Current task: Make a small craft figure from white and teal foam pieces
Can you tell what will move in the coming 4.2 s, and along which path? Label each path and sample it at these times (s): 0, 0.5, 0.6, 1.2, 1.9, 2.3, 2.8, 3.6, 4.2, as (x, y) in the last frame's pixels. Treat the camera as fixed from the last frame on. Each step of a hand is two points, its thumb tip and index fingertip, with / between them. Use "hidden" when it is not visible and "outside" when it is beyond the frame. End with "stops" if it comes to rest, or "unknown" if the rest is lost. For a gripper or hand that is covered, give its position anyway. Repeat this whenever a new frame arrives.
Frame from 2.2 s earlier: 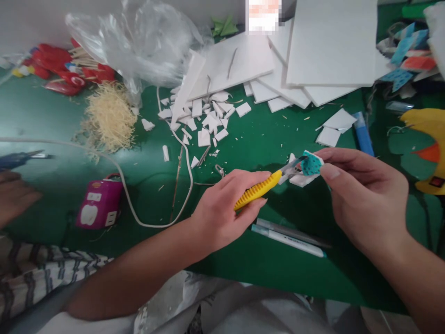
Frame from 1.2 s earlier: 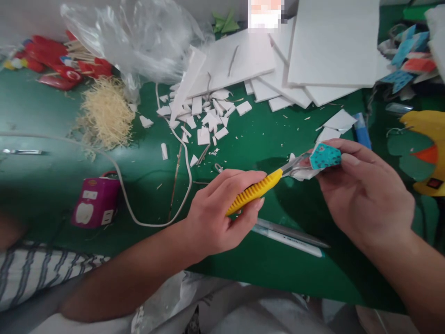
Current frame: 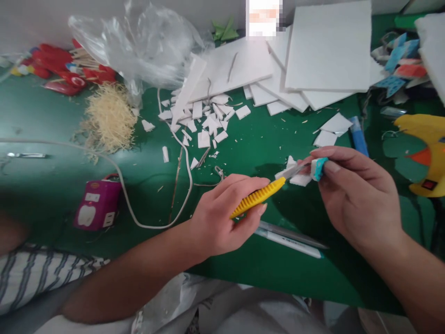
yellow utility knife: (266, 192) (266, 193) (263, 192) (267, 192) (261, 190) (259, 192) (263, 187) stops
teal dotted and white foam piece: (318, 169) (311, 164) (307, 162) (301, 162) (308, 174) (306, 175) (311, 176) (311, 166) (305, 167)
left hand: (257, 200)/(270, 190) (260, 202)/(273, 189) (259, 201)/(270, 188) (257, 199)/(270, 188) (248, 196)/(265, 186) (251, 199)/(266, 187) (248, 195)/(264, 186) (248, 196)/(262, 183) (252, 197)/(266, 184)
right hand: (317, 160)/(318, 154) (311, 164)/(318, 160) (310, 165)/(318, 159) (304, 171)/(307, 154) (303, 188)/(316, 167) (310, 179)/(304, 162) (315, 170)/(306, 159) (317, 166)/(311, 151) (309, 168)/(308, 160)

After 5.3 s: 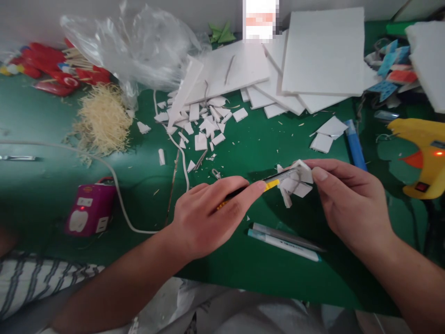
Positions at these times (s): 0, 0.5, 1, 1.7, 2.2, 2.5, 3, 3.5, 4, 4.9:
yellow utility knife: (256, 189) (257, 190) (249, 183) (255, 192) (200, 153) (196, 150) stops
teal dotted and white foam piece: (302, 172) (302, 173) (313, 168) (304, 173) (297, 175) (297, 176) (268, 198) stops
length of twine: (216, 173) (216, 173) (216, 173) (216, 173) (216, 173) (216, 173) (220, 185) (252, 189) (237, 213) (203, 196)
left hand: (246, 195)/(262, 188) (246, 196)/(260, 187) (240, 193)/(250, 178) (244, 201)/(258, 188) (198, 156)/(206, 143) (208, 174)/(221, 174) (212, 184)/(212, 190) (253, 213)/(249, 221) (244, 210)/(206, 212) (118, 154)/(123, 164)
right hand: (311, 171)/(306, 165) (310, 170)/(301, 164) (321, 163)/(315, 155) (296, 181)/(303, 163) (299, 182)/(291, 164) (302, 179)/(289, 164) (300, 182)/(285, 166) (274, 212)/(271, 191) (285, 214)/(286, 221) (285, 221)/(283, 226)

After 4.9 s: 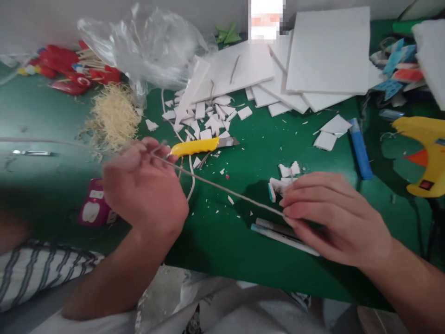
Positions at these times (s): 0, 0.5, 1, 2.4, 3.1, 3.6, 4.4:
teal dotted and white foam piece: (272, 191) (272, 191) (272, 191) (279, 191) (258, 177) stops
length of twine: (212, 184) (208, 187) (258, 226) (266, 197) (273, 200) (275, 199) (278, 200)
right hand: (287, 214)/(286, 217) (284, 245)/(270, 238) (281, 232)/(270, 231) (285, 190)/(284, 190) (283, 200)/(274, 192) (286, 201)/(273, 199) (285, 199)/(276, 198)

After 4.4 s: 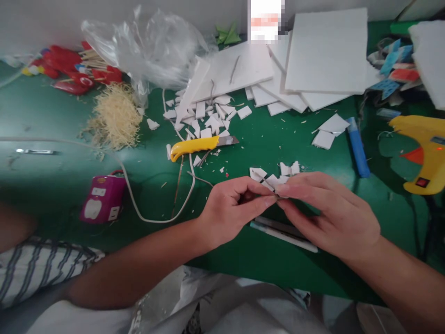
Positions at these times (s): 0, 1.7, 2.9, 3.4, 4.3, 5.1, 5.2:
length of twine: (276, 196) (276, 206) (274, 208) (246, 179) (249, 176) (253, 181) (254, 181)
left hand: (275, 197)/(270, 202) (280, 210)/(276, 213) (279, 215)/(276, 210) (249, 180)/(244, 182) (247, 176)/(242, 180) (256, 180)/(252, 184) (256, 180)/(251, 184)

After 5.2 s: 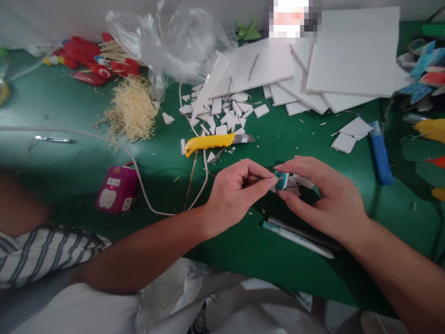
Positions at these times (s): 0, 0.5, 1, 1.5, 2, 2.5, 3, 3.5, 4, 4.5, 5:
teal dotted and white foam piece: (282, 180) (280, 182) (278, 184) (279, 183) (279, 183) (281, 188) (280, 189) (274, 190) stops
length of twine: (274, 181) (273, 180) (274, 180) (274, 181) (274, 183) (276, 186) (281, 186) (281, 187) (276, 189) stops
left hand: (277, 180)/(271, 183) (275, 178)/(270, 183) (274, 180)/(271, 183) (274, 180)/(270, 184) (274, 184)/(272, 185) (277, 186)/(274, 186) (280, 188)/(275, 188) (275, 185)/(272, 187) (272, 184)/(271, 186) (274, 185)/(272, 186) (268, 199)/(279, 186)
right hand: (283, 187)/(274, 173) (284, 187)/(274, 174) (281, 188)/(270, 175) (287, 186)/(267, 173) (288, 181)/(276, 174) (289, 180)/(274, 175) (290, 184)/(272, 171) (290, 186)/(283, 180) (278, 195)/(284, 196) (280, 188)/(282, 195) (284, 188)/(283, 195)

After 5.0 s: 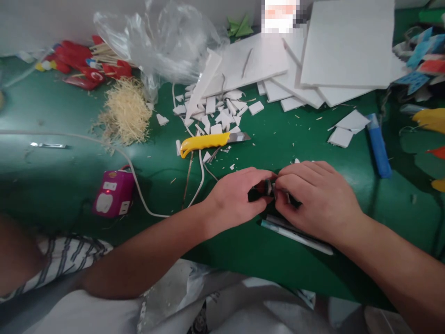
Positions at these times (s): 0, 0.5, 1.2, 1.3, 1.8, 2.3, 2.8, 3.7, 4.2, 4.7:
teal dotted and white foam piece: (269, 187) (268, 187) (270, 187) (270, 187) (270, 187) (267, 180) (273, 185) (282, 181) (282, 181) (272, 175)
length of twine: (274, 186) (273, 187) (281, 184) (287, 181) (314, 180) (294, 167) (262, 183) (262, 180) (263, 181) (253, 186)
left hand: (264, 198)/(276, 183) (264, 195)/(274, 184) (265, 194)/(274, 179) (265, 194)/(274, 179) (266, 195)/(273, 180) (274, 188)/(274, 173) (257, 167)/(269, 163) (247, 176)/(248, 181) (252, 182)/(251, 187) (260, 180)/(248, 187)
right hand: (280, 185)/(279, 193) (277, 184)/(276, 187) (298, 179)/(297, 185) (306, 177)/(310, 181) (397, 173)/(395, 178) (324, 175)/(331, 170) (271, 185)/(270, 185) (279, 181)/(273, 179) (280, 181)/(274, 177) (300, 185)/(278, 168)

